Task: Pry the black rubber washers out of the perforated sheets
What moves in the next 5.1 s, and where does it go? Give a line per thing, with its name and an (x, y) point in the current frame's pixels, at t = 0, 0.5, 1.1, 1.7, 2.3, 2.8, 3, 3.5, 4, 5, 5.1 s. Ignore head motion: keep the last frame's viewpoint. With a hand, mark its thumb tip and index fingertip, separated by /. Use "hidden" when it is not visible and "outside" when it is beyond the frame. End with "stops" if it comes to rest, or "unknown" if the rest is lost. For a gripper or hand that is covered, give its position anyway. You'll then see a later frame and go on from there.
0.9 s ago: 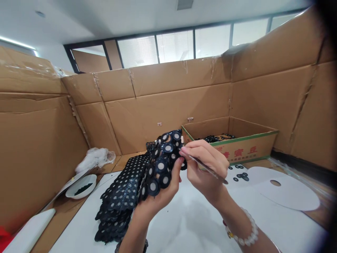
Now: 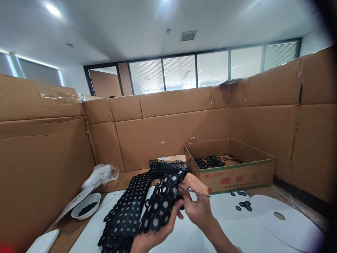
metal tweezers: (195, 192) (193, 203) (194, 165) (209, 164) (210, 174) (203, 184) (203, 183) (202, 183) (198, 184) (194, 184) (195, 183)
black perforated rubber washer sheet: (162, 200) (163, 187) (166, 176) (174, 173) (171, 174) (175, 176) (176, 174) (175, 178) (173, 176) (170, 174) (170, 174)
left hand: (170, 204)/(182, 204) (174, 195)/(176, 195) (172, 182)/(179, 186) (169, 167)/(171, 170) (165, 166)/(162, 169) (170, 170)/(167, 171) (171, 169)/(168, 171) (171, 170)/(168, 171) (169, 169)/(168, 171) stops
right hand: (182, 184)/(182, 195) (181, 184)/(177, 185) (188, 166)/(186, 169) (198, 161)/(196, 165) (202, 164)/(195, 164) (183, 178)/(189, 166) (182, 177)/(189, 165) (181, 177)/(187, 166) (180, 178)/(184, 168) (179, 178)/(179, 171) (180, 177)/(179, 171)

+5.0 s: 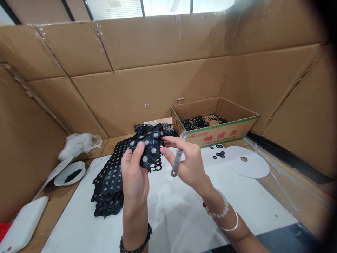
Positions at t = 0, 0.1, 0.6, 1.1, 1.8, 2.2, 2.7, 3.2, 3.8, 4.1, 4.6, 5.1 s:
metal tweezers: (179, 154) (181, 153) (188, 153) (189, 158) (186, 152) (181, 168) (182, 170) (177, 175) (185, 190) (201, 175) (192, 164) (244, 144)
black perforated rubber washer sheet: (149, 146) (150, 147) (154, 144) (155, 145) (156, 143) (156, 145) (161, 146) (163, 147) (161, 151) (162, 158) (157, 156) (122, 149)
left hand: (144, 139)/(144, 141) (145, 140)/(144, 142) (147, 139)/(148, 140) (146, 139)/(150, 140) (152, 145)/(153, 139) (141, 144)/(145, 138) (146, 150)/(156, 138) (151, 149)/(157, 139) (148, 151)/(153, 140) (154, 149)/(155, 146) (153, 146)/(155, 150) (119, 142)/(118, 150)
right hand: (161, 150)/(161, 140) (162, 148)/(162, 141) (167, 144)/(168, 146) (167, 149)/(165, 145) (166, 142)/(172, 153) (161, 155)/(153, 146) (163, 158)/(156, 145) (160, 164)/(151, 156) (160, 179)/(154, 172) (171, 167)/(166, 155) (171, 163)/(170, 169) (218, 126)/(222, 124)

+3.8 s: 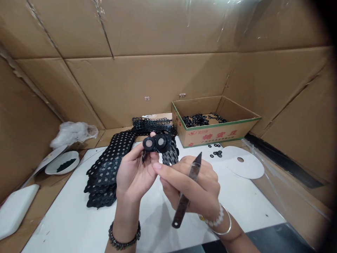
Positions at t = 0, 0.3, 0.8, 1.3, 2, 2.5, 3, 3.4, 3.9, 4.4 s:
metal tweezers: (187, 190) (206, 175) (195, 162) (252, 144) (161, 148) (157, 148) (159, 146) (160, 150) (159, 151) (158, 153)
black perforated rubber washer sheet: (161, 146) (162, 153) (157, 151) (118, 141) (126, 185) (130, 171) (132, 170) (132, 176) (129, 179) (125, 183)
black rubber washer: hidden hidden hidden (240, 124) (135, 147) (134, 142) (137, 147) (134, 150) (133, 150) (132, 152)
left hand: (146, 145)/(152, 134) (153, 143)/(155, 140) (153, 140)/(155, 145) (116, 134)/(114, 141) (124, 163)/(115, 176) (133, 150)/(132, 138) (136, 153)/(140, 138) (135, 152)/(138, 138) (135, 150)/(137, 141) (134, 154)/(136, 143)
right hand: (160, 176)/(154, 169) (172, 164)/(169, 151) (173, 159)/(170, 166) (224, 124)/(229, 122) (135, 144)/(137, 143) (133, 142)/(137, 137) (137, 145)/(146, 149) (137, 147)/(146, 150) (136, 148)/(145, 153) (135, 150)/(143, 153)

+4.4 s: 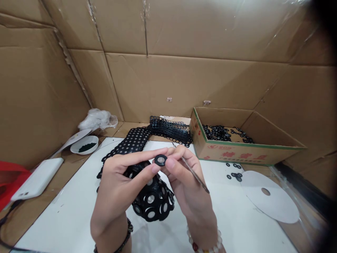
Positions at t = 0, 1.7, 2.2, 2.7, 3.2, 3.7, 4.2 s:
metal tweezers: (191, 169) hidden (190, 163) (190, 173) (198, 183) (199, 190) (201, 193)
black perforated rubber washer sheet: (151, 195) hidden hidden (146, 179) (149, 191) (150, 198) (149, 205)
black rubber washer: (161, 160) hidden (160, 152) (161, 156) (164, 159) (164, 166) (166, 169)

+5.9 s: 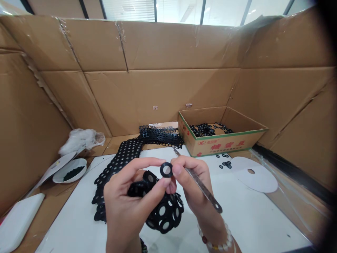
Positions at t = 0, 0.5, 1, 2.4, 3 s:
black perforated rubber washer sheet: (161, 204) (160, 205) (165, 205) (165, 205) (168, 205)

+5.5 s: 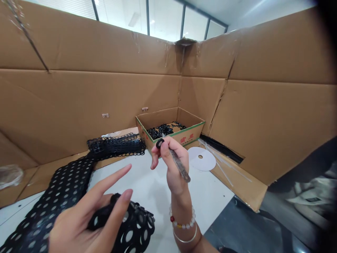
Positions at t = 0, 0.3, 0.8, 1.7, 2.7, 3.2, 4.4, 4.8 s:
metal tweezers: (177, 161) (169, 185) (163, 182) (163, 168) (160, 181) (159, 180) stops
black perforated rubber washer sheet: (127, 226) (133, 210) (125, 219) (121, 226) stops
black rubber washer: (160, 143) (139, 176) (132, 177) (122, 178) (125, 180) stops
left hand: (130, 186)/(122, 167) (138, 178)/(137, 165) (130, 182)/(127, 170) (122, 183)/(121, 174) (125, 182)/(123, 176) stops
right hand: (162, 142)/(153, 154) (141, 171)/(151, 192) (135, 169)/(142, 193) (154, 157)/(138, 155) (160, 184)/(133, 181) (161, 185)/(133, 179) (164, 183)/(134, 182) (162, 180)/(135, 180)

